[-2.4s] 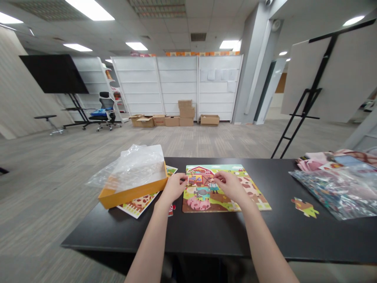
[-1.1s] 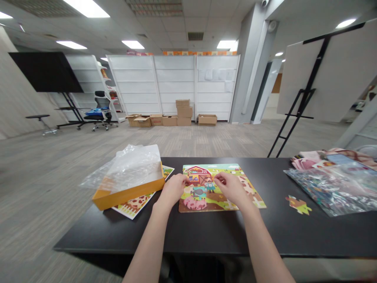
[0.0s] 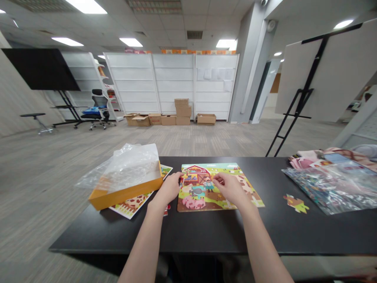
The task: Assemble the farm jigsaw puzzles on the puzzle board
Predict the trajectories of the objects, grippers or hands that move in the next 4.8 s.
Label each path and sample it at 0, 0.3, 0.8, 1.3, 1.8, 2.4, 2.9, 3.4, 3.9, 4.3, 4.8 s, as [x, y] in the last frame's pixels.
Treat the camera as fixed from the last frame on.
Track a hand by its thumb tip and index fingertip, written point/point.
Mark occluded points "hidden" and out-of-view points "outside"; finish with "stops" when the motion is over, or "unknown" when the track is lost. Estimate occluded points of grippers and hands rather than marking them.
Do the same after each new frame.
red and white puzzle piece: [167, 209] [167, 209] [167, 209] [167, 209] [167, 209] [167, 209] [162, 209] [181, 172] [183, 170] [184, 172] [186, 172]
left hand: [176, 182]/[184, 175] [178, 180]/[184, 176] [180, 182]/[187, 178] [184, 184]/[192, 182] [189, 182]/[191, 182] [163, 207]/[165, 196] [165, 209]/[163, 201] [182, 174]/[182, 174] [182, 175]/[184, 170] [182, 174]/[186, 174] [187, 177]/[190, 176]
right hand: [214, 180]/[213, 183] [213, 180]/[213, 183] [213, 180]/[213, 183] [213, 181]/[213, 184] [211, 183]/[211, 185] [214, 183]/[214, 186] [216, 182]/[216, 185] [216, 182]/[216, 186] [216, 183]/[216, 186] [216, 184]/[216, 187] [252, 180]/[251, 182]

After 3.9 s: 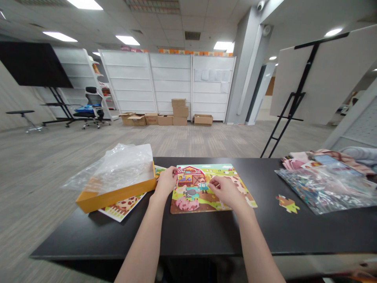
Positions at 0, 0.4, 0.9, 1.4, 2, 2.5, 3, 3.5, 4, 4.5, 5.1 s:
green and brown puzzle piece: [287, 204] [287, 204] [287, 204] [287, 203] [262, 188] [196, 184] [190, 185] [190, 191] [190, 193] stops
left hand: [176, 176]/[178, 171] [176, 175]/[181, 176] [181, 178]/[184, 177] [185, 177]/[186, 175] [187, 178]/[188, 176] [192, 188]/[195, 177] [184, 186]/[189, 179] [185, 191]/[189, 185] [183, 192]/[187, 189] [184, 193]/[186, 190] [187, 191]/[187, 191]
right hand: [210, 185]/[210, 188] [210, 185]/[210, 188] [246, 181]/[245, 183] [283, 206]/[282, 198] [260, 179]/[263, 181] [201, 178]/[205, 175] [198, 183]/[196, 179] [199, 188]/[195, 186] [198, 191]/[194, 190] [199, 194]/[196, 189] [213, 186]/[212, 181]

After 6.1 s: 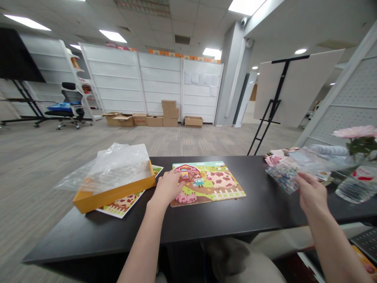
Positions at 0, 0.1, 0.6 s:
clear bubble wrap puzzle bag: [296, 168] [299, 162] [211, 151]
left hand: [183, 182]/[183, 181] [188, 181]/[188, 180] [202, 167]/[214, 177]
right hand: [291, 173]/[297, 174] [283, 170]/[288, 167] [219, 160]/[218, 151]

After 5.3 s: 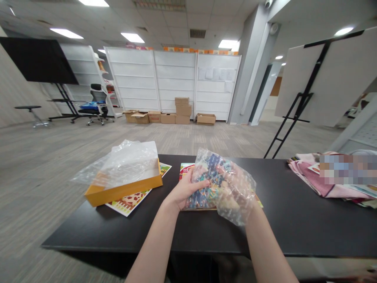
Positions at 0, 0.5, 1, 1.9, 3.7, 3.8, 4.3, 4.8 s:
clear bubble wrap puzzle bag: [223, 186] [217, 180] [214, 179] [194, 167] [185, 163] [187, 160] [202, 167] [201, 170]
stack of blue puzzle pieces: hidden hidden [218, 181] [234, 189] [237, 192] stops
stack of teal multicolored puzzle pieces: hidden hidden hidden hidden [231, 164] [229, 169] [209, 185] [208, 187]
left hand: [212, 182]/[206, 168] [209, 176]/[206, 169] [207, 175]/[201, 168] [187, 166]/[186, 163] [172, 162]/[175, 161] [170, 161]/[175, 159] [182, 163]/[187, 163] [183, 164]/[187, 165]

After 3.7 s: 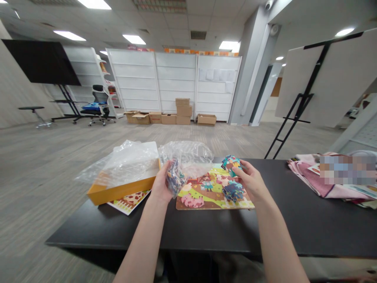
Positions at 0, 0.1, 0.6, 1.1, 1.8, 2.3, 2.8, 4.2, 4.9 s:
clear bubble wrap puzzle bag: [185, 163] [187, 160] [202, 167] [201, 170] [218, 180] [216, 179] [215, 181] [220, 189] [213, 174]
stack of teal multicolored puzzle pieces: [230, 164] [229, 169] [209, 184] [208, 188] stops
stack of dark navy puzzle pieces: hidden hidden hidden hidden [201, 187] [201, 186] [198, 191] [214, 175] [224, 174]
left hand: [172, 161]/[176, 161] [171, 161]/[175, 159] [182, 163]/[188, 163] [183, 164]/[187, 165] [204, 169]/[205, 168] [199, 166]/[202, 167] [197, 166]/[202, 168] [203, 174]/[205, 170] unknown
right hand: [232, 167]/[234, 162] [228, 171]/[231, 165] [206, 186]/[206, 181] [231, 172]/[231, 167] [206, 189]/[204, 175] unknown

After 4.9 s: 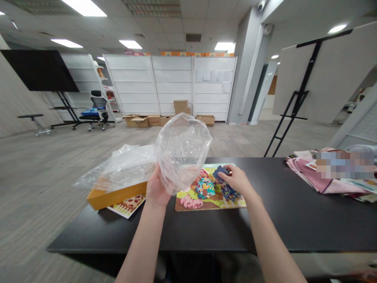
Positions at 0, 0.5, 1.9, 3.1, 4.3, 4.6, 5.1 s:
clear bubble wrap puzzle bag: [210, 174] [207, 168] [220, 175] [120, 157] [127, 163] stops
right hand: [220, 173]/[222, 170] [222, 173]/[219, 172] [240, 170]/[237, 171] [228, 167]/[226, 165] [229, 167]/[227, 168] [228, 169]/[227, 172] [231, 185]/[235, 186]

